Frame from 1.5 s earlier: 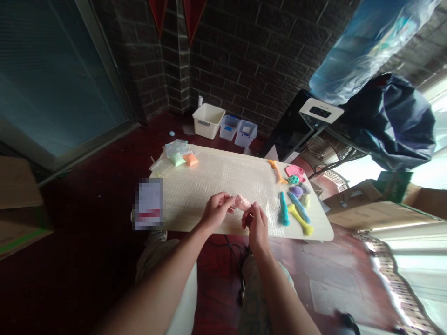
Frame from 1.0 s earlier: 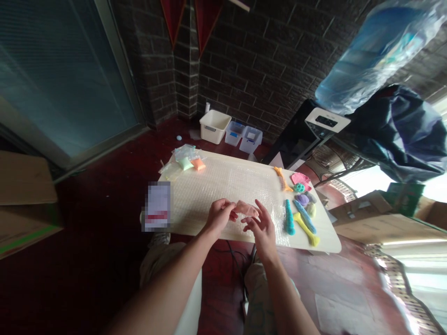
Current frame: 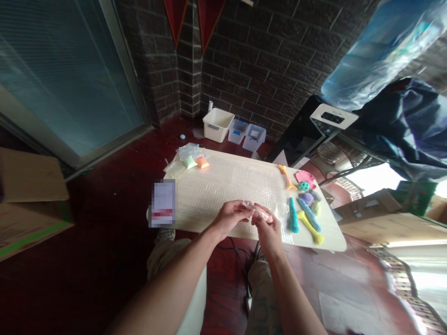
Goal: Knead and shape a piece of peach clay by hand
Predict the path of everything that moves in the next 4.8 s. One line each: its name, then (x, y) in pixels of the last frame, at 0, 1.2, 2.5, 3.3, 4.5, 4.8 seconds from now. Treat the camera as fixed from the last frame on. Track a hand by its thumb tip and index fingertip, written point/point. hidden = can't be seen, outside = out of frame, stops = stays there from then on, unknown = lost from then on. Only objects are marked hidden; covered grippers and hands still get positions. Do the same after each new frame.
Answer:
peach clay piece: (262, 215) (257, 212) (255, 219) (248, 210) (245, 205) (247, 203)
clear plastic wrapper: (254, 210) (255, 209) (255, 217) (248, 210) (245, 205) (247, 203)
left hand: (255, 211)/(255, 207) (257, 210)/(254, 210) (253, 211)/(252, 214) (244, 198)/(241, 201) (243, 195)/(236, 198) (246, 196)/(238, 196)
right hand: (254, 212)/(254, 205) (252, 214)/(255, 211) (243, 218)/(246, 226) (249, 214)/(247, 208) (255, 211)/(254, 205) (257, 210)/(250, 208)

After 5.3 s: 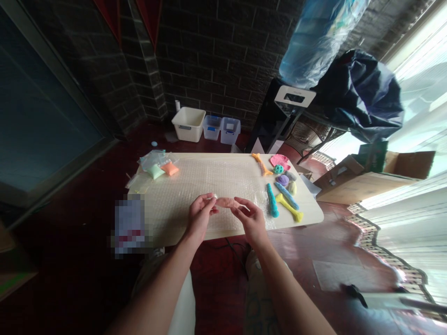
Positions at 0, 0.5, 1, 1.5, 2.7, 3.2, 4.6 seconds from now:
peach clay piece: (226, 203) (226, 202) (222, 201) (221, 206) (218, 210) (219, 207) (221, 202)
right hand: (232, 208)/(234, 200) (233, 208)/(234, 204) (231, 209)/(232, 204) (229, 215)/(229, 208) (230, 214)/(222, 214) (226, 211)/(221, 207) (225, 208)/(222, 202)

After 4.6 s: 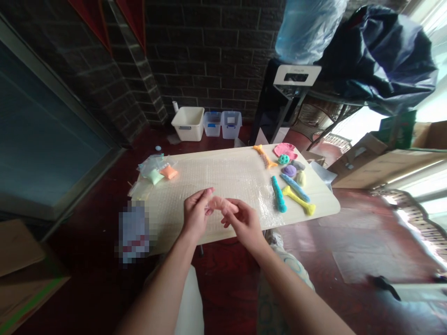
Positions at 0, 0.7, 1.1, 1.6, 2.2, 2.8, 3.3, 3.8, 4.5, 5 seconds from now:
peach clay piece: (219, 203) (220, 202) (215, 199) (217, 201) (217, 211) (229, 217) (213, 215) (213, 204) (220, 208) (214, 207)
clear plastic wrapper: (221, 204) (223, 202) (216, 201) (216, 197) (217, 208) (230, 214) (223, 208) (216, 202) (222, 208) (216, 208)
left hand: (214, 191)/(215, 195) (215, 189)/(223, 192) (206, 188)/(215, 188) (209, 191)/(216, 195) (213, 193)/(218, 200) (223, 206)/(229, 200) (214, 226)/(220, 219) (208, 202)/(212, 211) (213, 202)/(213, 208) (210, 198)/(211, 205)
right hand: (223, 209)/(221, 203) (233, 210)/(229, 200) (218, 219)/(216, 204) (221, 211)/(216, 200) (219, 214)/(216, 222) (217, 218)/(226, 230) (215, 205)/(209, 211) (221, 199)/(226, 206) (231, 203)/(226, 208) (217, 215)/(218, 201)

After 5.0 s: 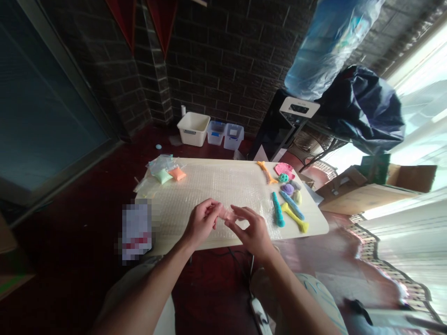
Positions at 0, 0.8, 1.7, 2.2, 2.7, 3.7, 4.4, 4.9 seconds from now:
peach clay piece: (226, 214) (222, 210) (221, 214) (220, 205) (218, 215) (217, 204) (213, 203) (217, 206)
clear plastic wrapper: (228, 215) (225, 214) (227, 222) (224, 212) (224, 211) stops
left hand: (223, 205)/(222, 212) (227, 209)/(223, 213) (225, 200)/(220, 209) (228, 202)/(223, 202) (227, 208)/(218, 209) (214, 191)/(213, 202) (210, 192)/(208, 196) (214, 194)/(211, 203)
right hand: (228, 222)/(229, 208) (228, 220)/(223, 214) (225, 223)/(225, 210) (225, 217)/(223, 218) (221, 218)/(225, 222) (230, 204)/(226, 212) (218, 211)/(219, 219) (223, 208)/(233, 226)

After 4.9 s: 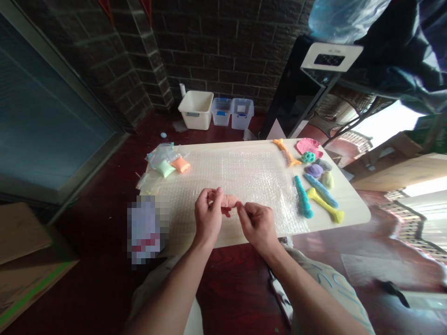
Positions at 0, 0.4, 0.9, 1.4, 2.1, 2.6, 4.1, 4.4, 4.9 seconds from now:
peach clay piece: (228, 201) (232, 213) (231, 203) (241, 206) (248, 199) (249, 197) (238, 193) (244, 196) (240, 193)
clear plastic wrapper: (236, 204) (239, 205) (242, 206) (251, 203) (255, 197) (257, 194) (247, 194) (260, 198) (257, 188)
left hand: (223, 188)/(221, 198) (235, 194)/(232, 214) (223, 187)/(219, 198) (237, 200)/(232, 199) (242, 197)/(238, 193) (243, 196)/(238, 194) (233, 192)/(228, 190) (240, 198)/(236, 195) (238, 197)/(234, 191)
right hand: (236, 204)/(249, 225) (241, 210)/(248, 236) (247, 205)/(253, 226) (257, 199)/(255, 210) (259, 189)/(252, 195) (264, 185)/(258, 189) (252, 188)/(248, 205) (269, 188)/(262, 201) (255, 189)/(254, 205)

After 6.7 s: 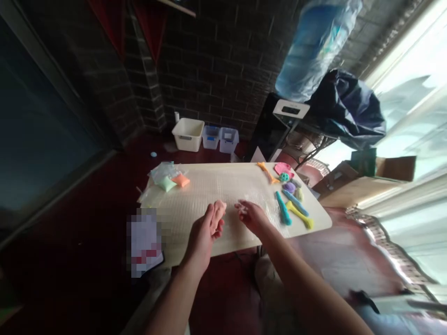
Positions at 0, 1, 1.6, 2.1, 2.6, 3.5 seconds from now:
peach clay piece: (219, 210) (218, 209) (221, 200) (220, 201) (229, 201) (217, 201)
clear plastic wrapper: (241, 207) (234, 219) hidden hidden (252, 202) (238, 195)
left hand: (214, 196)/(223, 200) (241, 211)/(224, 215) (243, 193)/(225, 202) (242, 196)/(225, 202) (246, 197)/(231, 205) (233, 198)/(222, 207)
right hand: (238, 193)/(240, 194) (236, 229)/(236, 225) (251, 203)/(248, 209) (254, 200)/(249, 205) (254, 193)/(254, 204) (246, 187)/(243, 191)

